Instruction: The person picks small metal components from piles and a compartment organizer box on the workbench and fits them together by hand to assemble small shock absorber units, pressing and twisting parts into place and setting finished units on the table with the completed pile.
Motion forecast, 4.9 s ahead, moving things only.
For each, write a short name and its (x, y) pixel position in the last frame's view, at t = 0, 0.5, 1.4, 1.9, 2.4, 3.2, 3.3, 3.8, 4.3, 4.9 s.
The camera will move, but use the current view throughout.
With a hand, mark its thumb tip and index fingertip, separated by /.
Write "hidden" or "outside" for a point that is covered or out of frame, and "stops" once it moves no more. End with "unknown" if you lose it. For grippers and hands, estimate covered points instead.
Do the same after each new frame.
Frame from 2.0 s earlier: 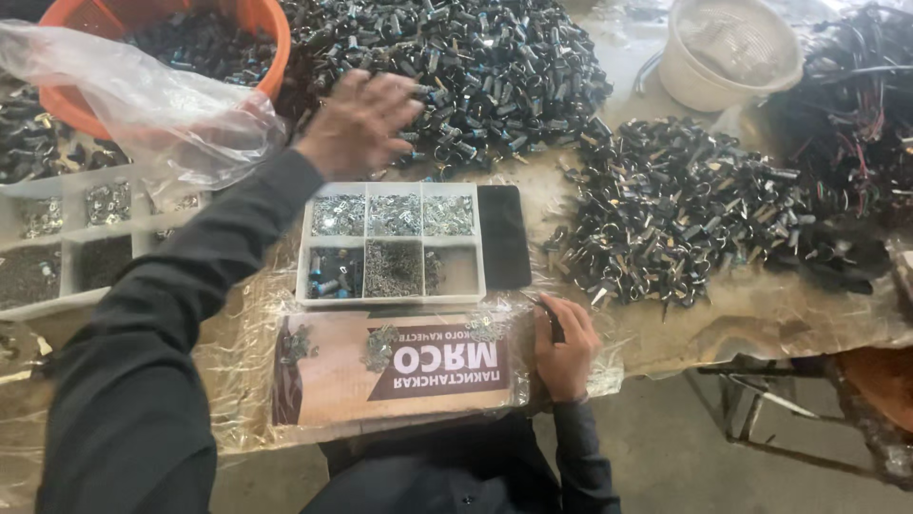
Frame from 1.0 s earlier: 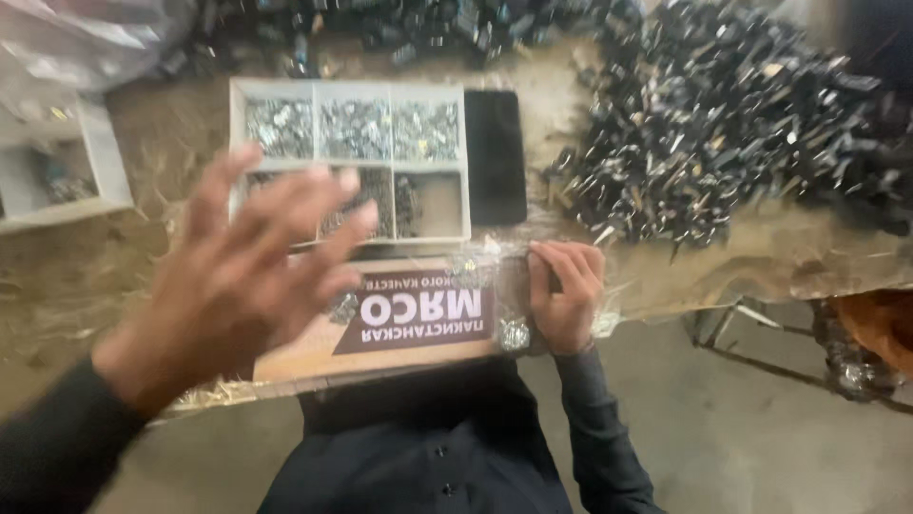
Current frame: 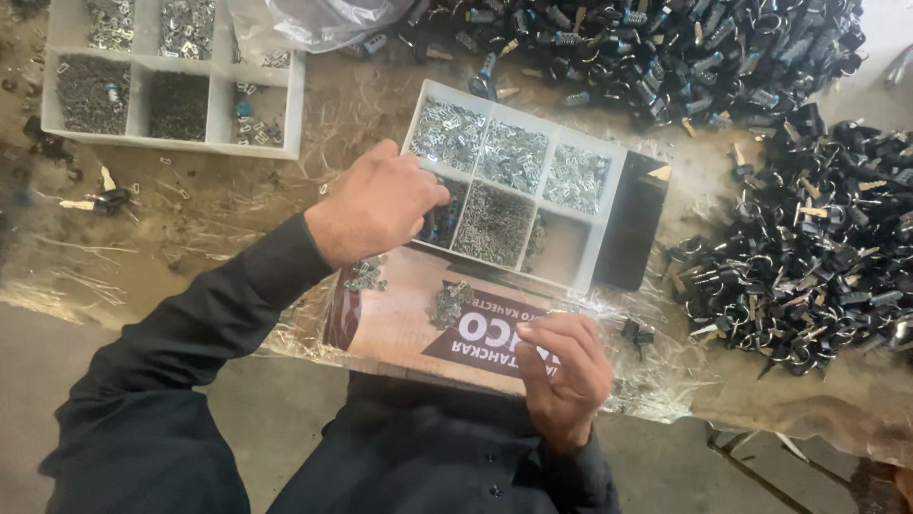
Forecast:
grey lock cylinder with blue cap: hidden (493, 285) (492, 223) (494, 234) hidden hidden hidden (495, 237) stops
left hand: (419, 221)/(439, 207) (495, 325)/(516, 302) (490, 245)/(496, 203) (492, 245)/(498, 209) (496, 245)/(506, 214) (480, 254)/(504, 220) (491, 253)/(507, 222) (498, 247)/(494, 212) (493, 245)/(498, 213) (489, 244)/(487, 207)
right hand: (523, 343)/(531, 334) (512, 309)/(511, 290) (519, 218)/(524, 209) (508, 245)/(510, 230) (514, 245)/(510, 235) (509, 251)/(507, 239) (514, 256)/(512, 239) (511, 243)/(509, 236) (524, 234)/(532, 226) (505, 244)/(503, 234)

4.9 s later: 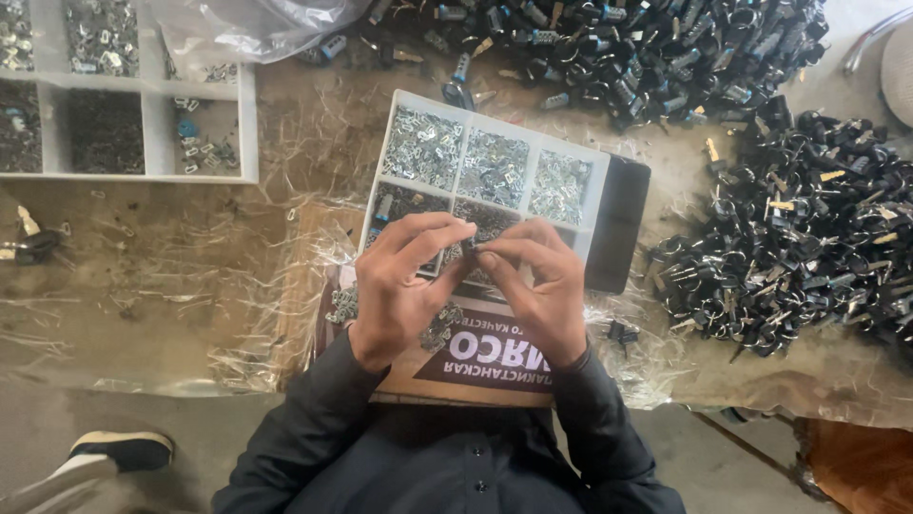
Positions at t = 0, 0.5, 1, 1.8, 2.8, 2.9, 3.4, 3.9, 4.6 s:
grey lock cylinder with blue cap: (469, 250) (475, 257) (479, 259) (484, 263) (484, 259) (484, 260) (479, 254) (477, 248) (474, 248)
left hand: (469, 260)/(467, 226) (467, 266)/(475, 235) (481, 277)/(474, 237) (487, 277)/(481, 240) (485, 277)/(479, 234) (485, 277)/(479, 234) (475, 268)/(477, 230) (470, 265)/(471, 222) (477, 266)/(469, 226)
right hand: (485, 258)/(483, 249) (487, 267)/(484, 257) (496, 255)/(495, 259) (498, 255)/(497, 260) (505, 255)/(515, 238) (507, 255)/(514, 239) (497, 246)/(508, 226) (487, 254)/(484, 230) (507, 237)/(517, 226)

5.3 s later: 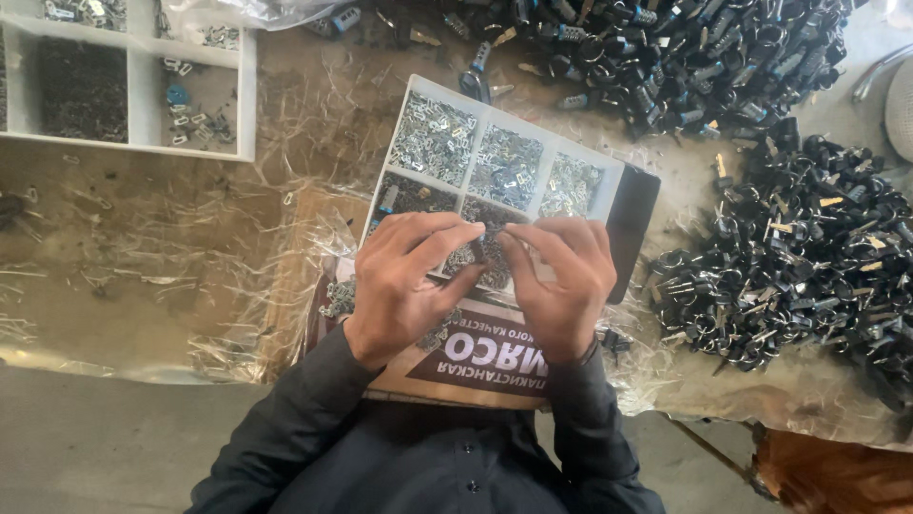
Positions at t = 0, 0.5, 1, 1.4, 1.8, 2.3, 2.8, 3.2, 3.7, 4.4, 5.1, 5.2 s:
grey lock cylinder with blue cap: (479, 248) (482, 252) (482, 255) (485, 256) (484, 256) (485, 257) (482, 300) (345, 290) (313, 374) (357, 372) (373, 390) (390, 402)
left hand: (475, 265)/(474, 227) (482, 267)/(478, 230) (482, 266)/(481, 234) (485, 268)/(481, 234) (479, 269)/(483, 236) (479, 275)/(479, 236) (483, 323)/(486, 283) (377, 326)/(320, 274) (340, 394)/(297, 357) (369, 389)/(343, 352) (379, 406)/(362, 369) (397, 421)/(385, 382)
right hand: (504, 238)/(513, 225) (498, 259)/(497, 251) (495, 261)/(498, 251) (500, 256)/(499, 255) (495, 263)/(499, 253) (510, 258)/(513, 234) (488, 310)/(490, 276) (397, 414)/(400, 389) (359, 399)/(375, 353) (392, 373)/(391, 362) (402, 404)/(406, 375) (441, 411)/(437, 393)

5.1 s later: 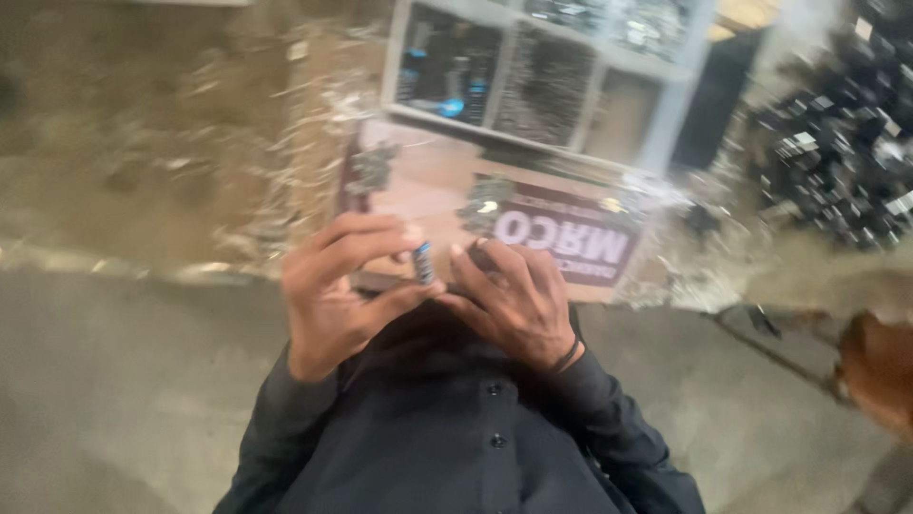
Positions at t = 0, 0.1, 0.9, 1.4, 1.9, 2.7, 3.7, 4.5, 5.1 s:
grey lock cylinder with blue cap: (422, 263) (442, 277) (535, 312) (541, 298) (519, 301) (505, 309) (544, 304) (554, 294) (560, 312)
left hand: (431, 283)/(408, 237) (452, 300)/(435, 252) (527, 333)/(536, 286) (529, 317)/(541, 276) (507, 319)/(514, 278) (497, 332)/(498, 284) (530, 322)/(548, 282) (548, 317)/(560, 270) (552, 335)/(566, 287)
right hand: (454, 295)/(457, 259) (497, 302)/(493, 279) (541, 308)/(556, 301) (545, 310)/(549, 300) (532, 310)/(541, 279) (513, 340)/(523, 326) (550, 312)/(559, 287) (549, 320)/(557, 305) (556, 318)/(584, 315)

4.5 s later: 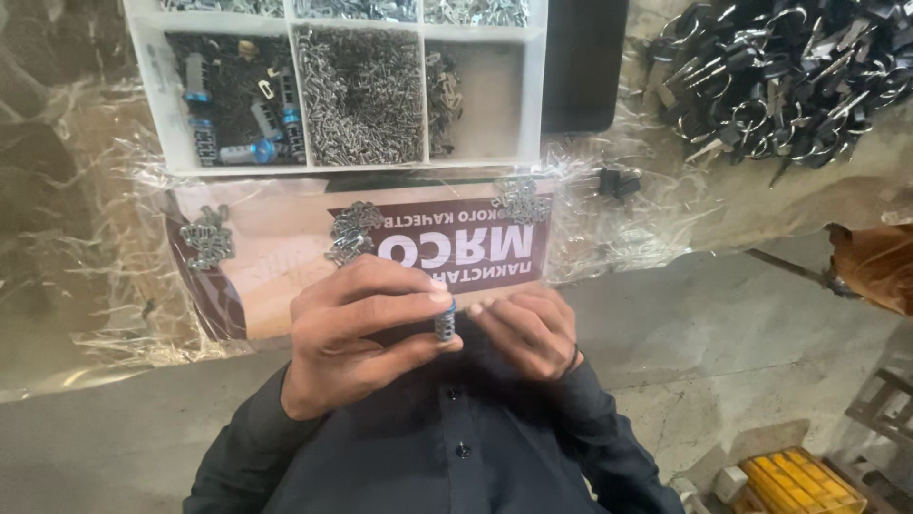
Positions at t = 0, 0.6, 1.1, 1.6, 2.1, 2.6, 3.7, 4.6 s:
grey lock cylinder with blue cap: (445, 320) (455, 339) (427, 357) (165, 376) (258, 344) (358, 348) (414, 339) (321, 327)
left hand: (449, 342)/(440, 297) (457, 361)/(449, 315) (420, 374)/(414, 340) (215, 388)/(125, 368) (289, 362)/(227, 329) (366, 371)/(340, 328) (416, 353)/(400, 317) (345, 345)/(297, 308)
right hand: (481, 318)/(478, 307) (465, 334)/(484, 334) (449, 336)/(455, 323) (262, 309)/(241, 249) (309, 324)/(279, 280) (392, 364)/(393, 358) (437, 331)/(440, 328) (401, 312)/(425, 256)

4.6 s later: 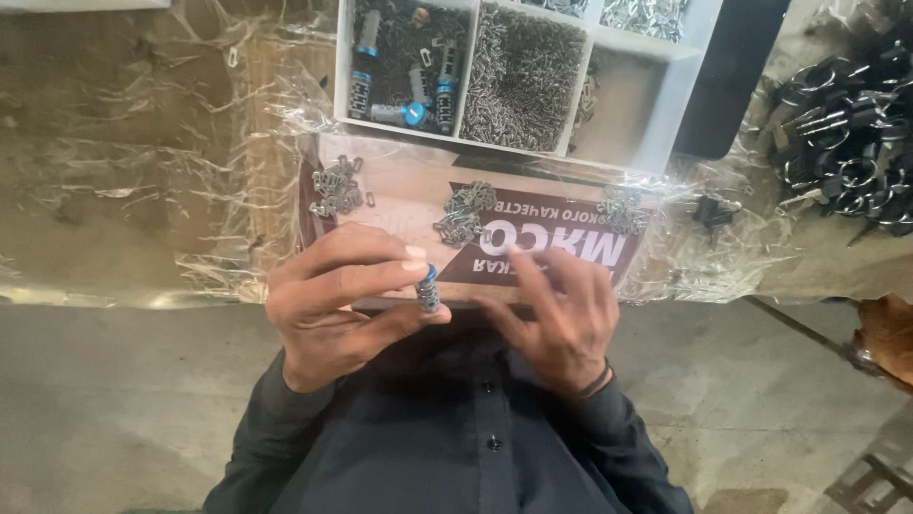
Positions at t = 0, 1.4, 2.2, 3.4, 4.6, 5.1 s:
grey lock cylinder with blue cap: (428, 290) (515, 331) (525, 332) (524, 325) (560, 285) (570, 294)
black-headed keys on a ring: (712, 213) (712, 213) (712, 213) (712, 213) (712, 213) (608, 297)
left hand: (440, 313)/(416, 267) (504, 347)/(513, 308) (518, 340)/(527, 309) (513, 342)/(524, 301) (530, 297)/(555, 279) (557, 306)/(575, 280)
right hand: (475, 295)/(515, 245) (529, 347)/(536, 339) (534, 331)/(549, 330) (557, 336)/(570, 340) (696, 236)/(738, 216) (603, 307)/(624, 287)

